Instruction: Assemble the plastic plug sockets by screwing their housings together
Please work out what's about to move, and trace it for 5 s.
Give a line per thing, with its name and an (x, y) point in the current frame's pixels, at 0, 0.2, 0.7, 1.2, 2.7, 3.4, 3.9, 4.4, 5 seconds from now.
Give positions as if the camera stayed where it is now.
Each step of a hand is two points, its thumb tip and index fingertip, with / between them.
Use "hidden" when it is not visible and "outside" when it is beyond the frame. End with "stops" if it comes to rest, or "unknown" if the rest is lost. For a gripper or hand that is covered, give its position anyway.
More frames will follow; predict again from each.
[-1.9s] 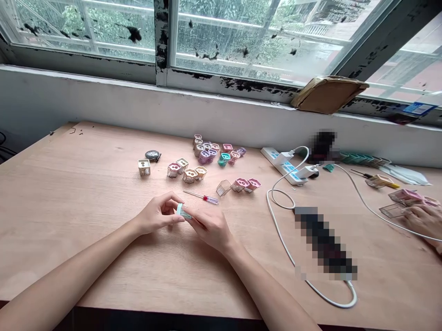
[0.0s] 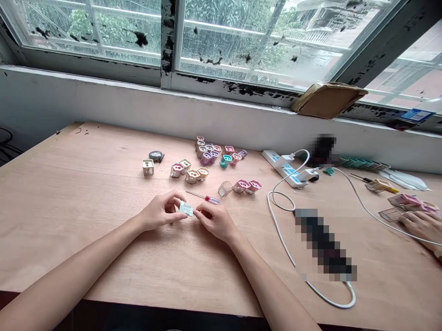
red and purple handled screwdriver: (207, 198) (207, 198) (207, 198) (207, 198) (207, 198) (220, 193) (216, 201) (218, 198) (221, 197)
right hand: (194, 210)/(197, 216) (190, 216)/(195, 215) (195, 213)/(197, 213) (197, 211)/(201, 214) (212, 201)/(214, 203) (225, 188)/(226, 192) (219, 191)/(221, 199) (224, 189)/(224, 195) (227, 189)/(227, 194)

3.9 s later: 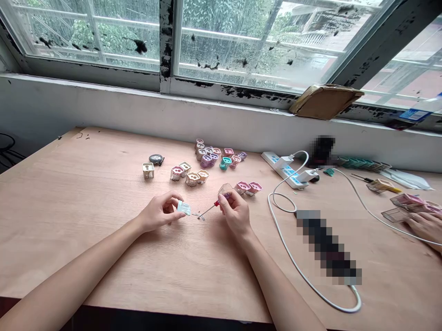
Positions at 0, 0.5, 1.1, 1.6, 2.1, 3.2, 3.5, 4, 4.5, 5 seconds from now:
light teal plug socket: (184, 209) (185, 209) (185, 211) (186, 212) (186, 212) (192, 224) (193, 226) (192, 230) (193, 233) (184, 206)
left hand: (185, 214)/(182, 203) (185, 214)/(182, 204) (185, 219)/(184, 205) (186, 220)/(184, 207) (186, 219)/(185, 207) (190, 232)/(193, 220) (191, 236)/(196, 221) (191, 237)/(195, 225) (192, 238)/(197, 230) (185, 210)/(183, 201)

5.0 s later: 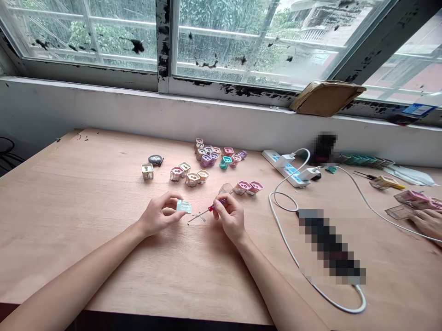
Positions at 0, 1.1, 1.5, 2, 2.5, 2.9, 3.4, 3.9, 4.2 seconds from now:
light teal plug socket: (184, 207) (186, 213) (187, 216) (187, 215) (187, 214) (186, 215) (187, 215) (188, 218) (188, 219)
red and purple handled screwdriver: (210, 209) (220, 205) (217, 205) (218, 205) (219, 204) (217, 205) (216, 206) stops
left hand: (185, 212)/(182, 202) (186, 220)/(185, 207) (186, 223)/(187, 211) (185, 221)/(188, 211) (184, 218)/(190, 210) (184, 220)/(193, 210) (185, 222)/(193, 211) (186, 225)/(191, 215) (186, 225)/(190, 215)
right hand: (214, 199)/(216, 205) (225, 192)/(225, 200) (223, 193)/(223, 200) (224, 193)/(223, 200) (224, 193)/(224, 198) (223, 193)/(223, 200) (221, 193)/(222, 200) (220, 194)/(221, 202) (220, 194)/(221, 204)

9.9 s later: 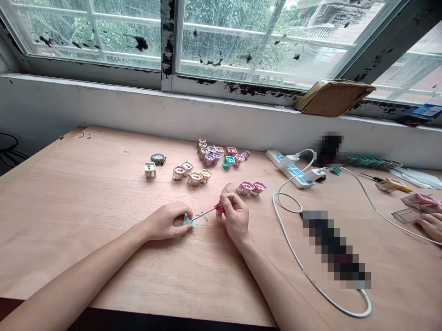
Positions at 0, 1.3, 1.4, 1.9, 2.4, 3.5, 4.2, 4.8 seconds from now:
left hand: (189, 225)/(193, 223) (187, 221)/(192, 213) (187, 220)/(192, 213) (187, 221)/(192, 215) (187, 221)/(192, 215) (189, 215)/(192, 216) stops

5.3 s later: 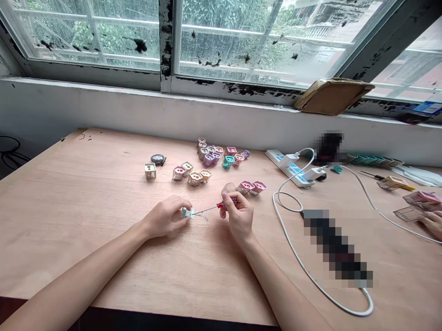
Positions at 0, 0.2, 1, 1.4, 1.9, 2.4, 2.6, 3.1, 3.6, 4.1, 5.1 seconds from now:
red and purple handled screwdriver: (218, 206) (219, 206) (214, 209) (214, 210) stops
right hand: (223, 193)/(225, 202) (223, 193)/(224, 202) (216, 198)/(219, 205) (215, 198)/(218, 206) (215, 199)/(218, 207) (214, 199)/(218, 208) (213, 201)/(218, 210) (212, 207)/(214, 212) (208, 205)/(216, 212) (208, 207)/(215, 213) (209, 210)/(212, 213)

